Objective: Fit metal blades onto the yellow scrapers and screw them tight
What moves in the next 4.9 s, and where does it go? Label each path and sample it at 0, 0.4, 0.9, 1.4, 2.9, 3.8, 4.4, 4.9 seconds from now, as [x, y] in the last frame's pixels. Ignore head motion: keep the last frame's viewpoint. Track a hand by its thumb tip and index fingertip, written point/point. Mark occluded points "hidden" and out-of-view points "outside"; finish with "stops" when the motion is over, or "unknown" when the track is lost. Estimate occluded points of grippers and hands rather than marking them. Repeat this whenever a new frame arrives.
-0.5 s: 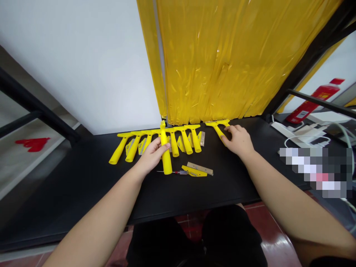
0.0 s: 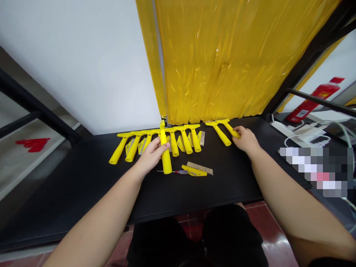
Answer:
right hand: [233, 137]/[233, 130] [231, 138]/[231, 130] [222, 136]/[221, 132] [220, 138]/[218, 133] [217, 142]/[217, 135] [230, 136]/[232, 129] stops

